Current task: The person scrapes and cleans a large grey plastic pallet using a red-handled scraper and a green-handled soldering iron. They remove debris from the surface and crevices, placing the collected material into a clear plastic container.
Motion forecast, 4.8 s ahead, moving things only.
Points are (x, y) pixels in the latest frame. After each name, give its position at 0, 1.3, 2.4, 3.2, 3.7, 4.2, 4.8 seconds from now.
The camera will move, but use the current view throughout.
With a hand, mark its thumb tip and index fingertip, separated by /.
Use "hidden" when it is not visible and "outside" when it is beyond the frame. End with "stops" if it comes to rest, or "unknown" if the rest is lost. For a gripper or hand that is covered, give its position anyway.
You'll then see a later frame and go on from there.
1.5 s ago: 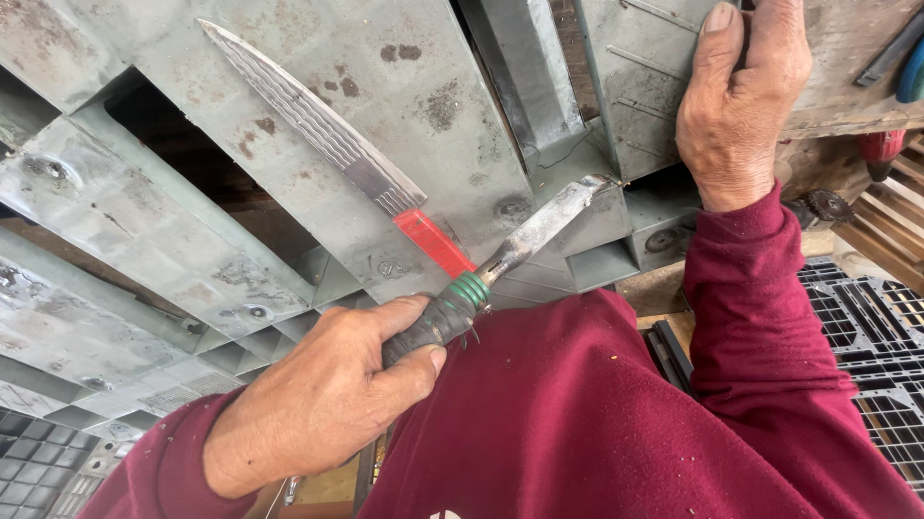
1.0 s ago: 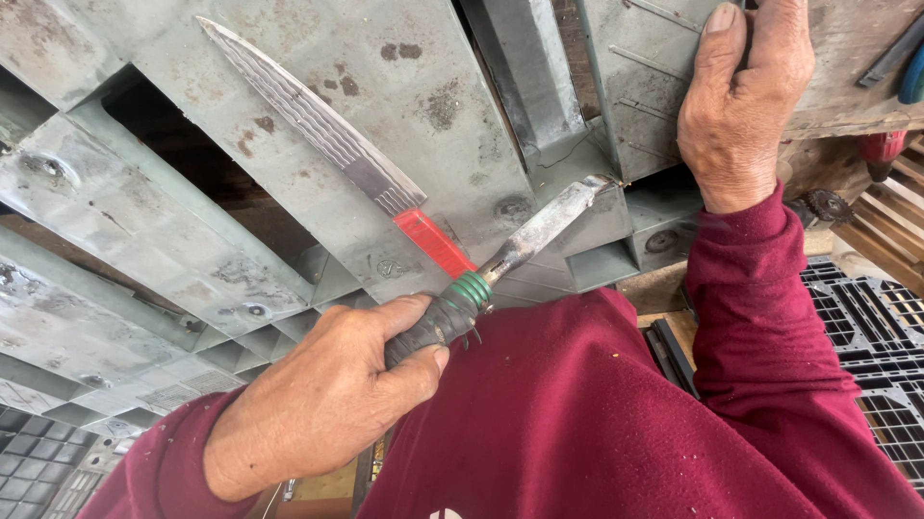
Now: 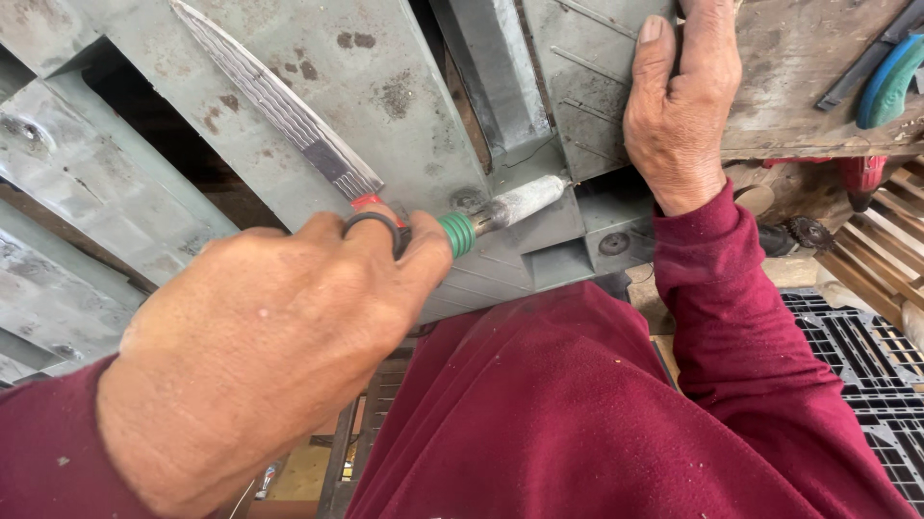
green-handled soldering iron: (478, 225) (487, 210) (485, 220) (493, 217) (497, 213) (516, 247) (544, 313)
left hand: (350, 287)/(389, 230) (341, 275)/(391, 207) (351, 283)/(397, 218) (370, 276)/(395, 226) (390, 269)/(397, 235) (426, 313)/(419, 278) (474, 372)/(470, 343)
right hand: (658, 20)/outside (660, 20)/outside (661, 19)/outside (664, 20)/outside (642, 51)/outside (643, 110)/(676, 48) (642, 114)/(675, 54)

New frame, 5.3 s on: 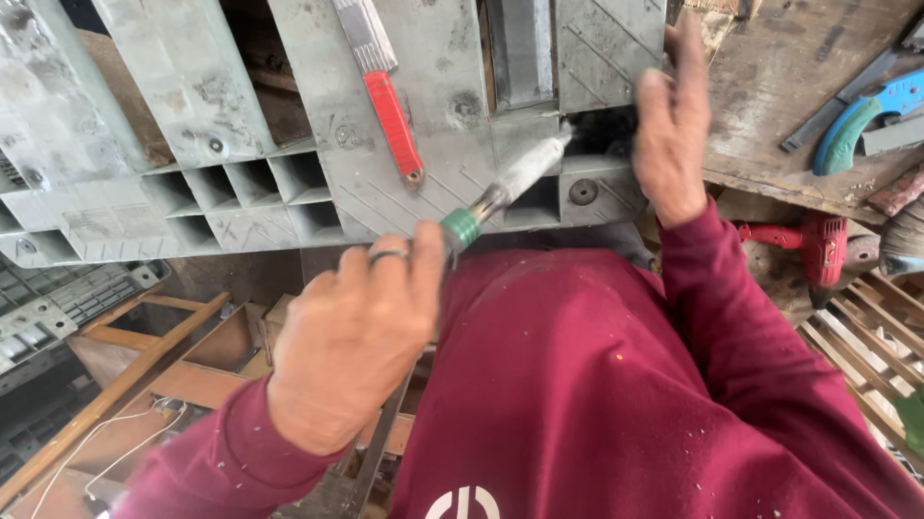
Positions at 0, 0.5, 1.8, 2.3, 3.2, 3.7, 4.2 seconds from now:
green-handled soldering iron: (479, 212) (623, 181) (554, 244) (555, 246) (582, 264) (631, 233) (640, 197)
left hand: (411, 273)/(419, 222) (569, 256)/(569, 205) (552, 24)/outside (553, 24)/outside (553, 25)/outside (554, 20)/outside (554, 24)/outside
right hand: (659, 76)/(695, 19) (615, 249)/(562, 192) (539, 280)/(582, 230) (545, 281)/(586, 230) (579, 306)/(572, 303) (673, 263)/(668, 302) (683, 208)/(670, 256)

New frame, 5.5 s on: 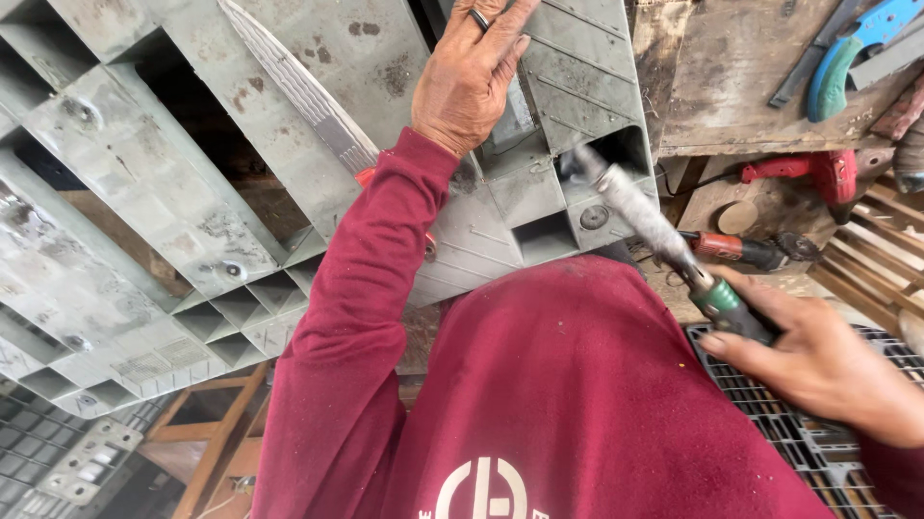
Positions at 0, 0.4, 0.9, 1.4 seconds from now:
green-handled soldering iron: (700, 281) (638, 277) (640, 273) (643, 266)
left hand: (528, 46)/outside (537, 38)/(532, 7) (538, 38)/(529, 27) (539, 41)/(532, 20)
right hand: (708, 337)/(715, 271) (640, 321)/(659, 265) (650, 325)/(660, 260) (651, 317)/(663, 252)

